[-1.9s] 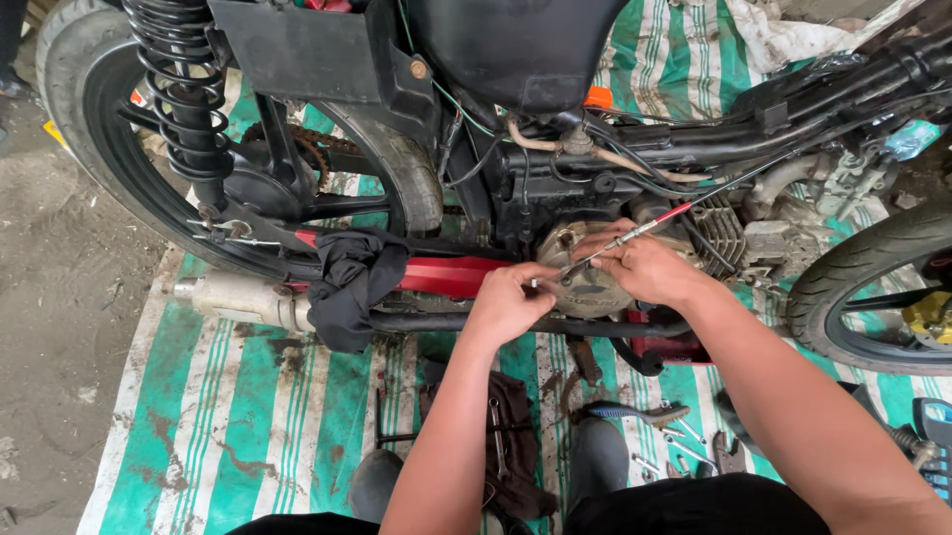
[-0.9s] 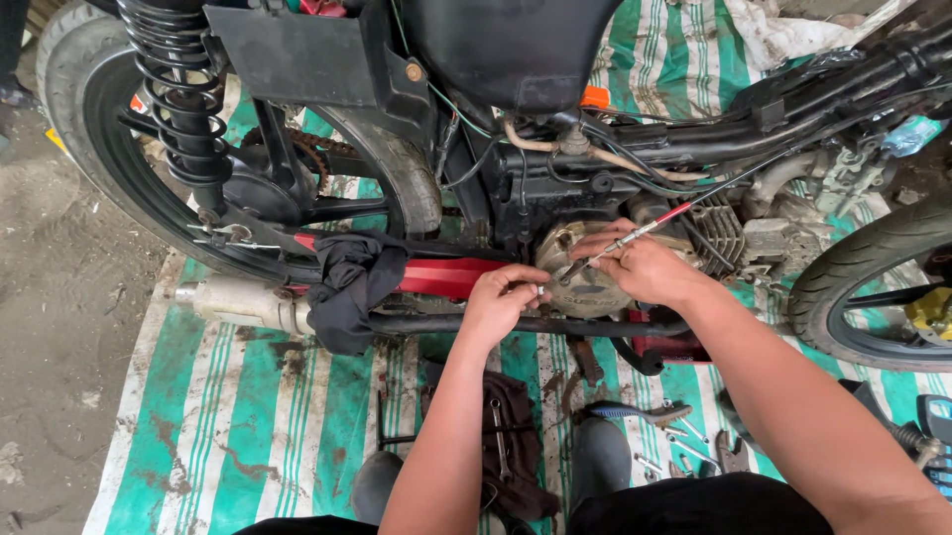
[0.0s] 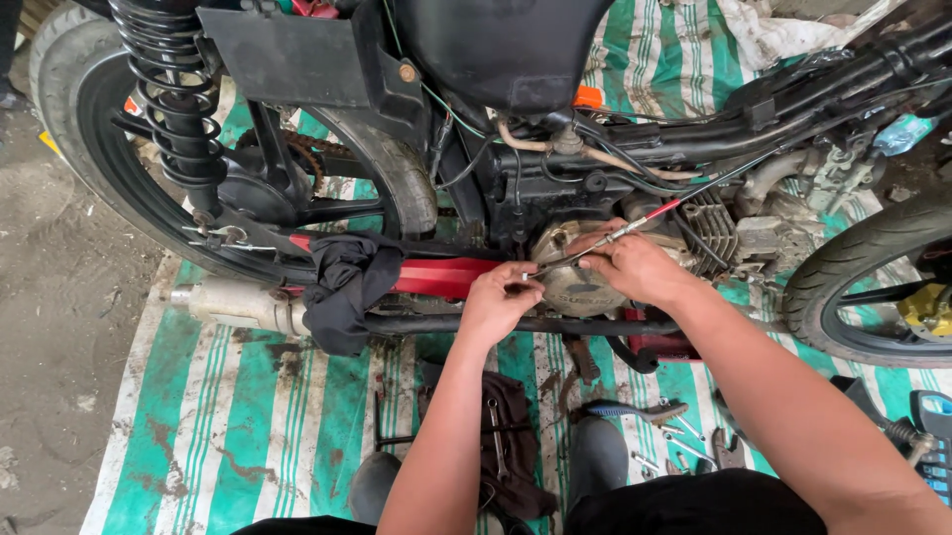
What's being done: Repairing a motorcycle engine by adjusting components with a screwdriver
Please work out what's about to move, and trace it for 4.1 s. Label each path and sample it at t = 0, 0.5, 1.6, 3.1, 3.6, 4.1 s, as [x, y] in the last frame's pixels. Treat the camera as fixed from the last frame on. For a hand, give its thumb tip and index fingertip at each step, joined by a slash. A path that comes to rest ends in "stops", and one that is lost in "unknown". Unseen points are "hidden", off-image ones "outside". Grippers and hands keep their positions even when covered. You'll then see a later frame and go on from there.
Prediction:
left hand: [540, 298]/[541, 272] [538, 294]/[535, 261] [547, 265]/[534, 247] [554, 294]/[550, 253] stops

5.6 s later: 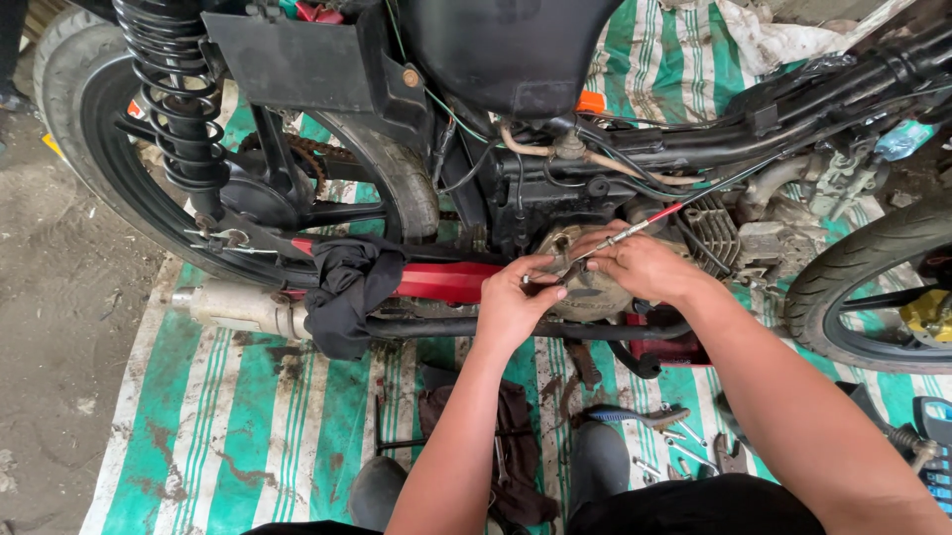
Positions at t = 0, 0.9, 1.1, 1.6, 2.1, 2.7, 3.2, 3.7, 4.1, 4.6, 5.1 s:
left hand: [562, 292]/[554, 260] [562, 292]/[555, 259] [562, 292]/[554, 259] [563, 291]/[554, 257] [561, 291]/[553, 257] [560, 291]/[549, 254] [558, 285]/[544, 249] [552, 285]/[543, 248] stops

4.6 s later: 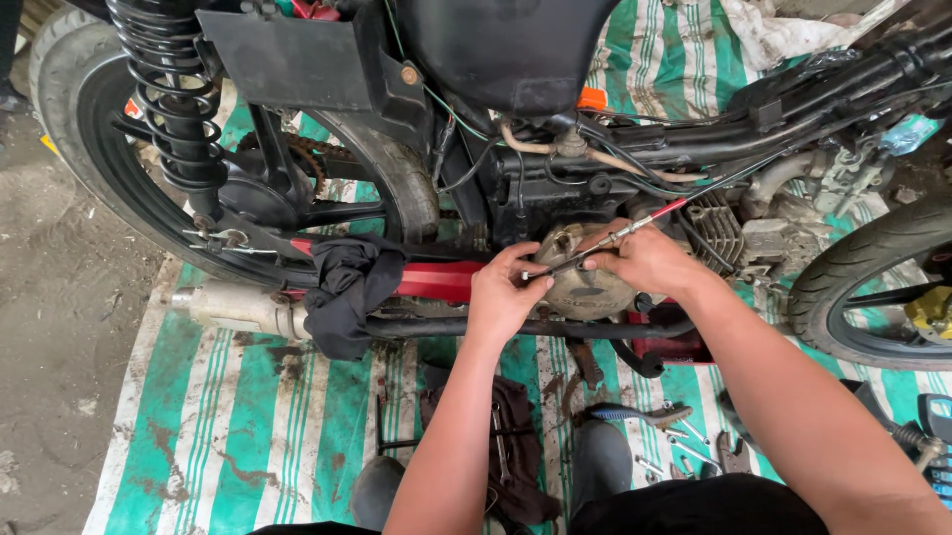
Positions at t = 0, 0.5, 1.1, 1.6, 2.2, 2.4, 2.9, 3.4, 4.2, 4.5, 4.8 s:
left hand: [545, 281]/[538, 248] [548, 282]/[540, 250] [547, 281]/[541, 252] [544, 279]/[540, 252] [543, 276]/[540, 252] [544, 277]/[542, 253] [546, 283]/[544, 257] [545, 284]/[544, 258] [548, 276]/[547, 261] [545, 268]/[542, 256] [544, 256]/[536, 244]
right hand: [582, 263]/[577, 252] [581, 263]/[577, 254] [581, 265]/[581, 256] [581, 265]/[588, 257] [581, 267]/[586, 257] [582, 267]/[585, 256] [583, 269]/[582, 258] [587, 270]/[579, 262] [591, 272]/[577, 255] [593, 276]/[581, 256] [593, 282]/[582, 257]

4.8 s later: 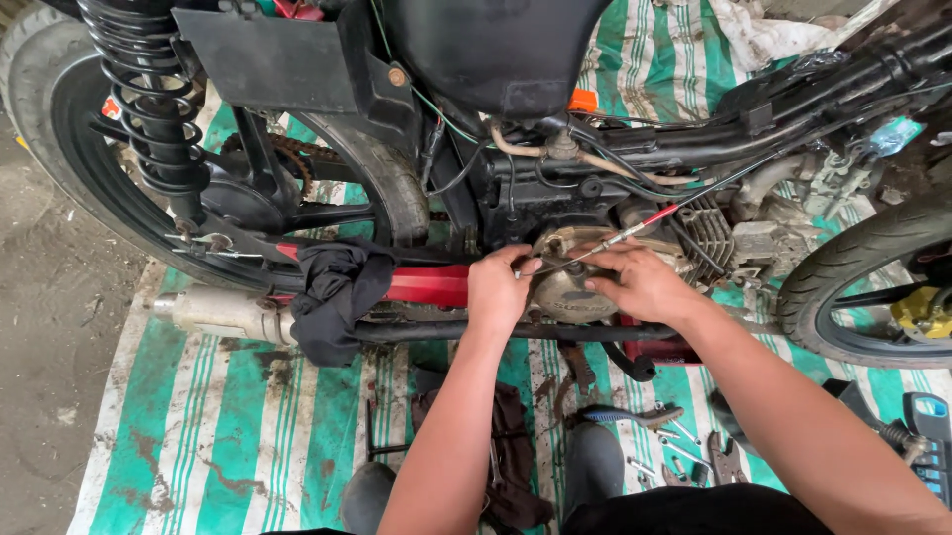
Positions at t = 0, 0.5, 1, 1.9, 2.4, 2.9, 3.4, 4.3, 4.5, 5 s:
left hand: [537, 260]/[529, 248] [535, 257]/[529, 243] [535, 257]/[527, 245] [521, 270]/[530, 258] [524, 259]/[528, 242] [533, 265]/[534, 248] [535, 267]/[532, 248] [544, 268]/[533, 252] [543, 270]/[533, 254] [532, 284]/[544, 258]
right hand: [586, 286]/[575, 260] [585, 291]/[575, 258] [586, 287]/[576, 258] [590, 287]/[583, 261] [589, 288]/[579, 259] [583, 285]/[578, 260] [569, 281]/[580, 253] [570, 261]/[576, 260] [570, 263]/[577, 263] [583, 283]/[584, 280]

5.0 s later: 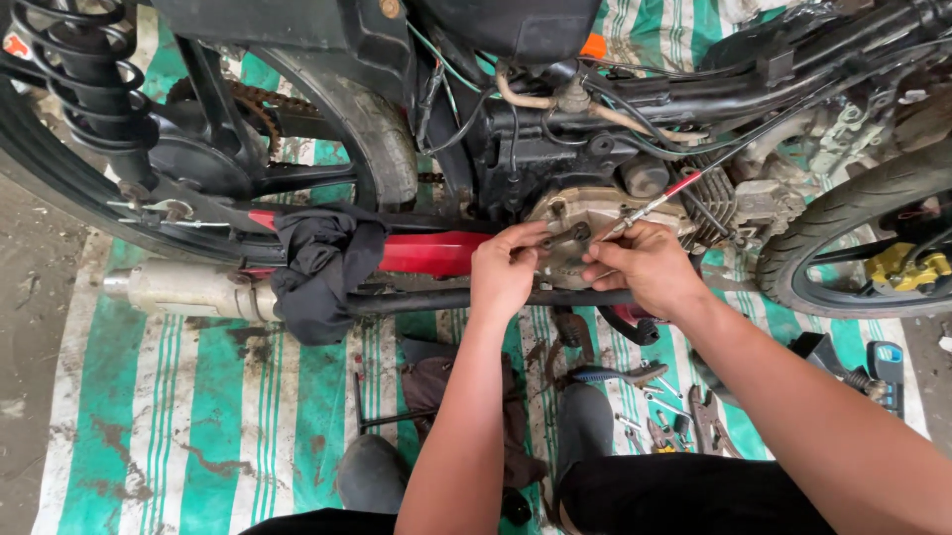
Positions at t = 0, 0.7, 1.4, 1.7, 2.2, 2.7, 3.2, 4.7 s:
clutch cable with red sleeve: [656, 201] [674, 207] [663, 202] [662, 201] [662, 202] [662, 200] stops
left hand: [534, 251]/[547, 223] [558, 257]/[548, 225] stops
right hand: [590, 248]/[591, 245] [595, 255]/[602, 254] [583, 253]/[590, 247] [583, 250]/[588, 244] [584, 252]/[592, 247] [584, 250]/[590, 244] [582, 247]/[587, 240] [568, 254]/[582, 246]

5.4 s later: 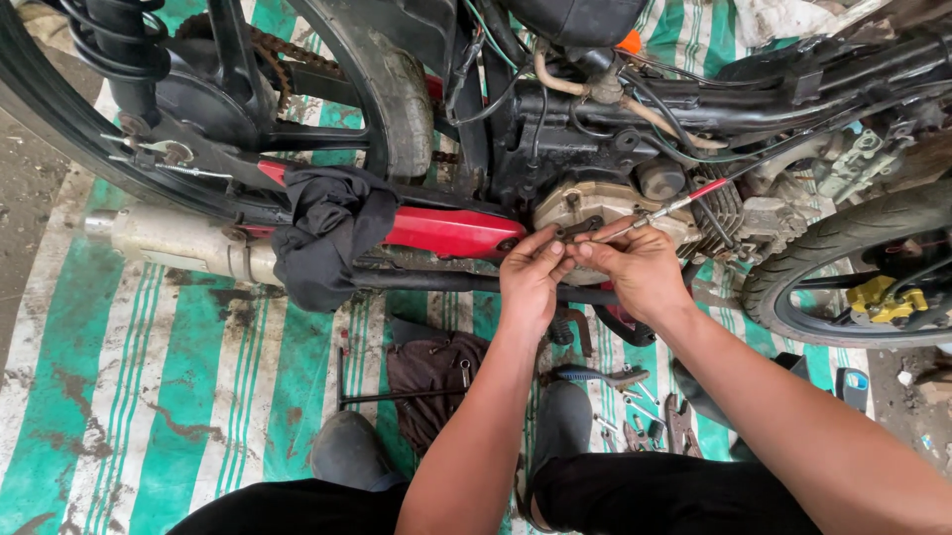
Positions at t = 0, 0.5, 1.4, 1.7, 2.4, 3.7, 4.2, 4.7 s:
clutch cable with red sleeve: [680, 202] [682, 206] [679, 198] [678, 195] [678, 193] [656, 180] [696, 176] [655, 172]
small dark metal clutch arm: [580, 227] [581, 229] [578, 228] [576, 230] [556, 248] [548, 235] [563, 235] [553, 223]
left hand: [561, 243]/[556, 227] [559, 241]/[553, 225] [558, 237]/[559, 226] [559, 237]/[559, 229] [569, 244]/[554, 230] [558, 232]/[550, 227] [552, 231]/[546, 227] [545, 222]/[547, 214]
right hand: [577, 247]/[591, 239] [577, 251]/[592, 244] [571, 249]/[586, 241] [571, 245]/[585, 236] [573, 243]/[584, 235] [546, 225]/[557, 220] [585, 225]/[590, 212] [547, 204]/[559, 206]

